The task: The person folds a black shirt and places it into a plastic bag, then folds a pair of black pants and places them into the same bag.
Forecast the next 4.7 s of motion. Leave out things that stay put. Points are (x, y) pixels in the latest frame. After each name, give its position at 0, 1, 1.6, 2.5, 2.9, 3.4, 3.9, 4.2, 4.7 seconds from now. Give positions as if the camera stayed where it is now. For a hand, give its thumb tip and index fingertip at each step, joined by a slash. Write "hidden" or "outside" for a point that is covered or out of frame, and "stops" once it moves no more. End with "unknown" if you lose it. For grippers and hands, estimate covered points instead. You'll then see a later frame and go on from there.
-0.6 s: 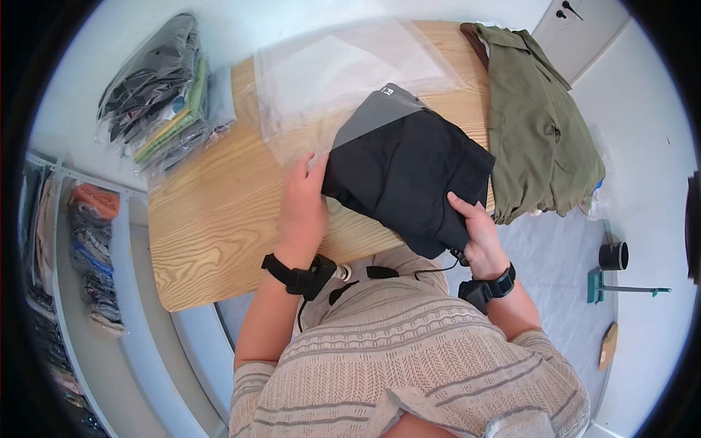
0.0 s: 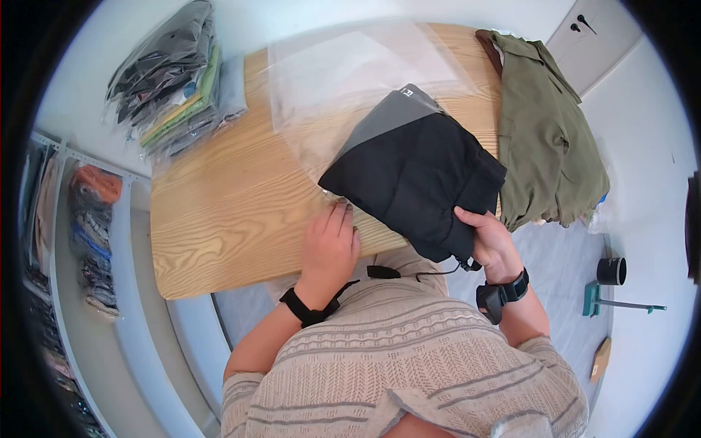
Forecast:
folded black pants: (416, 175) (414, 169) (393, 169) (400, 166) (389, 166) (355, 138) (344, 127) (381, 135) (374, 133)
clear plastic bag: (350, 115) (346, 113) (341, 112) (345, 118) (346, 118) (323, 118) (320, 114) (356, 118) (357, 116)
left hand: (351, 232)/(352, 211) (326, 199)/(319, 177) (333, 205)/(318, 178) (357, 227)/(348, 205) (358, 228)/(344, 205) (359, 229)/(344, 206) (356, 230)/(347, 215) (355, 230)/(350, 210) (370, 230)/(360, 213)
right hand: (457, 208)/(450, 192) (458, 206)/(456, 189) (444, 206)/(448, 197) (490, 202)/(486, 197) (442, 186)/(425, 187) (400, 165)/(390, 161) (379, 148)/(367, 144) (414, 164)/(412, 153) (399, 167)/(384, 163)

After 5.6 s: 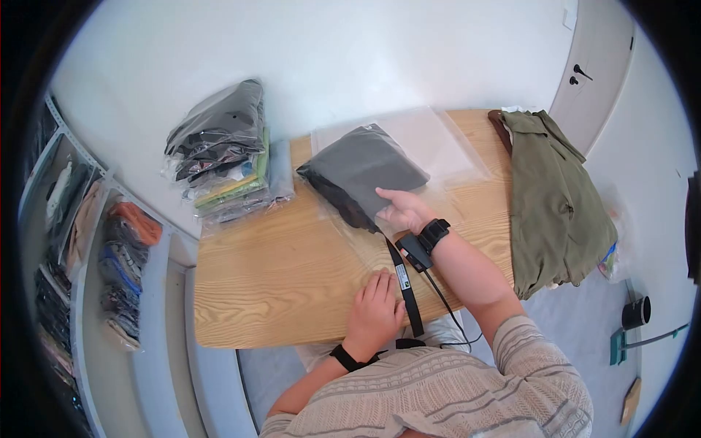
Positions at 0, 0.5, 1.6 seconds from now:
right hand: (376, 188)/(371, 192) (399, 232)/(395, 229) (365, 184)/(368, 161)

